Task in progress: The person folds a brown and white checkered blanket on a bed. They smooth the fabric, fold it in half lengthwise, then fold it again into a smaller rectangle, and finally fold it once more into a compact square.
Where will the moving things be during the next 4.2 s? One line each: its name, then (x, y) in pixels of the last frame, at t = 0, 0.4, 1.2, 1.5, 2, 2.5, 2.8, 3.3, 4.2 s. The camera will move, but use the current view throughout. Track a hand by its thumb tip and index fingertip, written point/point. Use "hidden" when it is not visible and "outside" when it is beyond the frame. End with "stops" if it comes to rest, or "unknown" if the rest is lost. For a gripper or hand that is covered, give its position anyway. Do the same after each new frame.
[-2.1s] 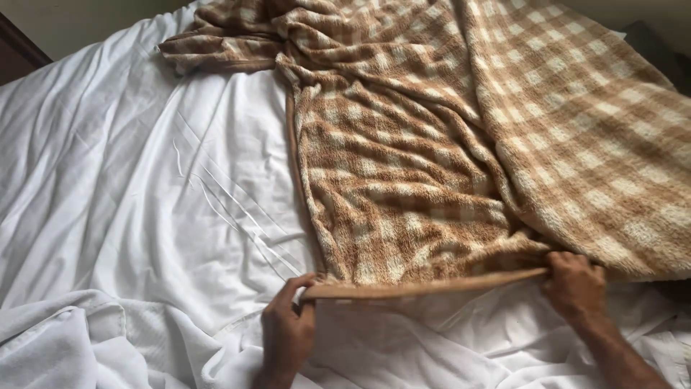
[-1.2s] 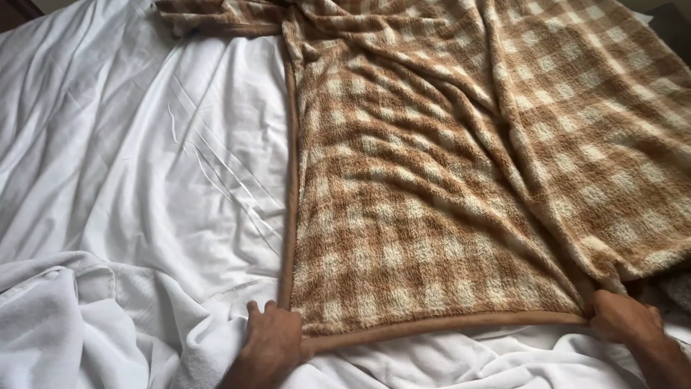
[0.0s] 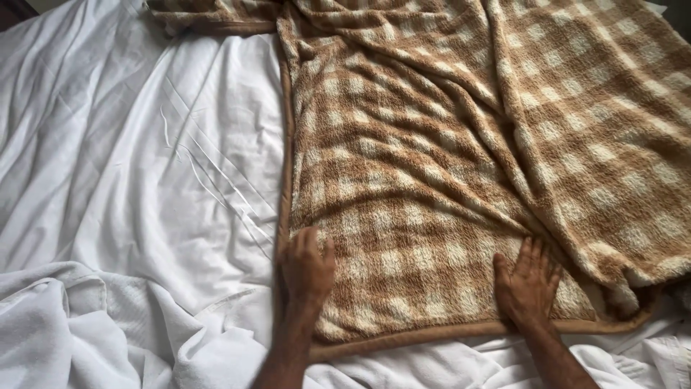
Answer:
left hand: (331, 241)/(317, 229) (276, 179)/(275, 184) (277, 204)/(273, 213) (290, 249)/(282, 257) (305, 273)/(292, 278) (273, 301)/(259, 286) (286, 292)/(267, 259) (336, 248)/(318, 217) (376, 273)/(359, 238)
right hand: (497, 255)/(530, 236) (496, 258)/(531, 241) (497, 260)/(531, 242) (497, 275)/(525, 245) (549, 296)/(541, 269) (562, 317)/(560, 312) (566, 323)/(556, 323) (464, 261)/(482, 225) (453, 266)/(472, 232)

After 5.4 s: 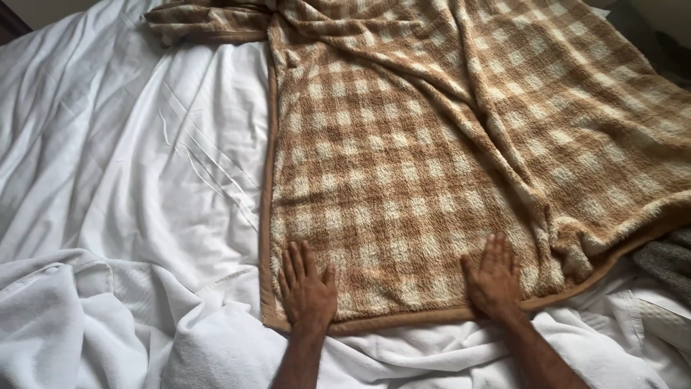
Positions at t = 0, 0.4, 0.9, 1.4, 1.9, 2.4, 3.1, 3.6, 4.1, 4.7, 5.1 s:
left hand: (331, 264)/(301, 241) (308, 259)/(270, 241) (326, 253)/(304, 224) (314, 245)/(273, 216) (317, 230)/(282, 203) (332, 248)/(305, 215) (306, 243)/(267, 218) (344, 205)/(326, 179) (302, 203)/(273, 178) (299, 193)/(265, 176) (405, 190)/(397, 160)
right hand: (461, 257)/(491, 234) (502, 249)/(538, 238) (478, 251)/(506, 223) (492, 255)/(515, 224) (501, 237)/(535, 218) (471, 246)/(486, 212) (519, 219)/(558, 202) (440, 212)/(451, 178) (491, 202)/(518, 176) (487, 196)/(520, 182) (409, 192)/(416, 162)

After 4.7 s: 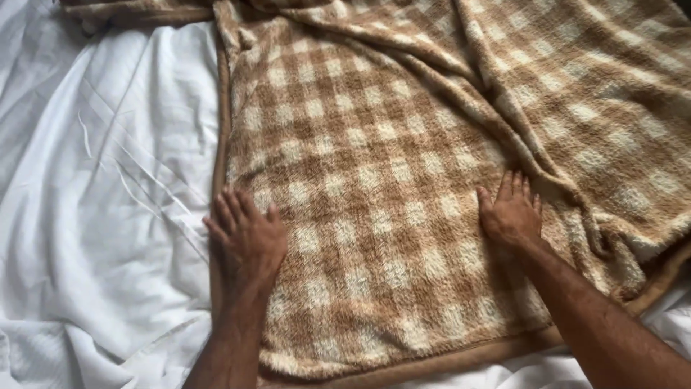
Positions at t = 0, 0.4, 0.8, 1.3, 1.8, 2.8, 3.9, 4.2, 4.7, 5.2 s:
brown and white checkered blanket: (426, 110) (426, 110) (426, 110) (426, 110) (426, 110) (423, 111) (440, 115) (420, 138) (416, 144) (403, 134)
left hand: (272, 204)/(233, 187) (389, 190)/(378, 157) (305, 165)/(275, 140) (266, 191)/(233, 171) (264, 234)/(229, 214) (216, 223)/(191, 228) (164, 297)/(166, 281) (183, 339)/(176, 329) (233, 307)/(222, 308) (339, 311)/(302, 256)
right hand: (477, 188)/(510, 170) (393, 192)/(398, 158) (454, 161)/(471, 133) (479, 178)/(501, 149) (489, 207)/(511, 179) (534, 214)/(547, 187) (615, 196)/(629, 194) (615, 259)/(636, 261) (587, 257)/(609, 246) (448, 263)/(461, 217)

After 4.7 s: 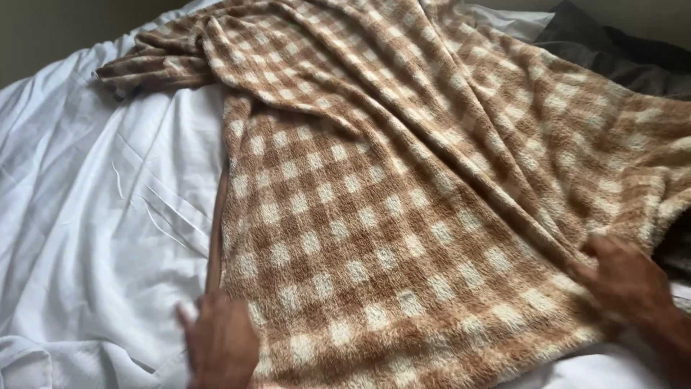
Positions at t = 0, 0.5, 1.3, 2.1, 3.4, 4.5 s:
brown and white checkered blanket: (410, 173) (399, 164) (407, 169) stops
left hand: (250, 322)/(240, 324) (348, 322)/(312, 274) (347, 293)/(318, 252) (333, 289)/(297, 257) (348, 272)/(319, 235) (329, 280)/(296, 250)
right hand: (566, 270)/(584, 261) (443, 277)/(452, 236) (449, 269)/(453, 238) (418, 290)/(427, 249) (411, 264)/(422, 232) (450, 253)/(461, 221)

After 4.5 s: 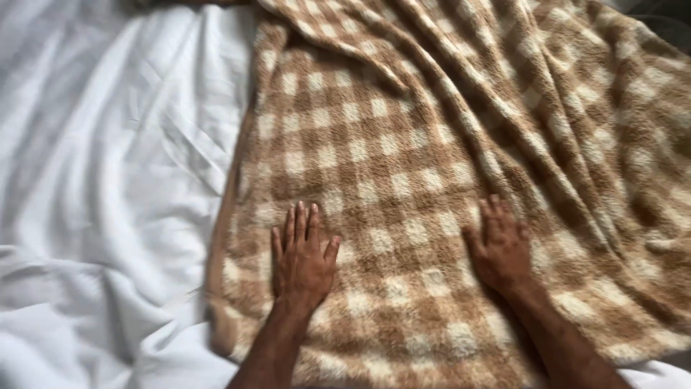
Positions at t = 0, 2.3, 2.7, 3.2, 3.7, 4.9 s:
brown and white checkered blanket: (437, 135) (419, 145) (415, 136) (414, 130) (414, 129) (411, 116)
left hand: (338, 238)/(309, 204) (173, 335)/(137, 311) (373, 291)/(366, 240) (328, 266)/(273, 232) (257, 237)/(211, 227) (343, 262)/(301, 223)
right hand: (464, 230)/(481, 200) (606, 242)/(617, 230) (404, 292)/(406, 238) (470, 241)/(493, 211) (483, 234)/(514, 213) (463, 252)/(484, 219)

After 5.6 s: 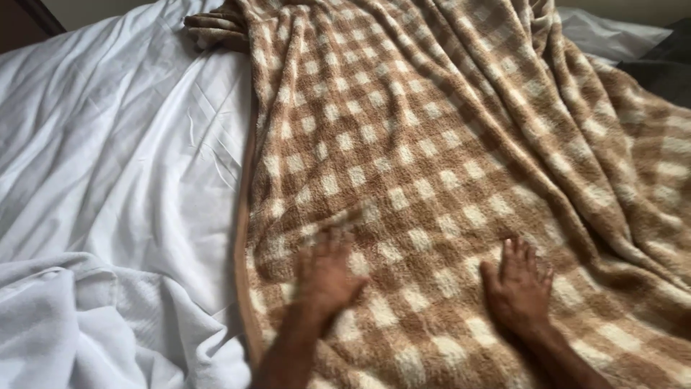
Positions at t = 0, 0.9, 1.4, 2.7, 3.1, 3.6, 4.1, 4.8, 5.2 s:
left hand: (369, 277)/(344, 231) (313, 239)/(281, 212) (344, 235)/(313, 202) (311, 223)/(277, 204) (376, 250)/(355, 210) (337, 265)/(309, 234) (280, 261)/(238, 242) (376, 327)/(352, 277) (319, 281)/(276, 256)
right hand: (480, 266)/(506, 238) (445, 237)/(465, 205) (442, 232)/(463, 201) (502, 206)/(524, 182) (480, 225)/(499, 204) (462, 264)/(484, 231) (504, 269)/(532, 248) (424, 318)/(426, 274) (458, 288)/(474, 250)

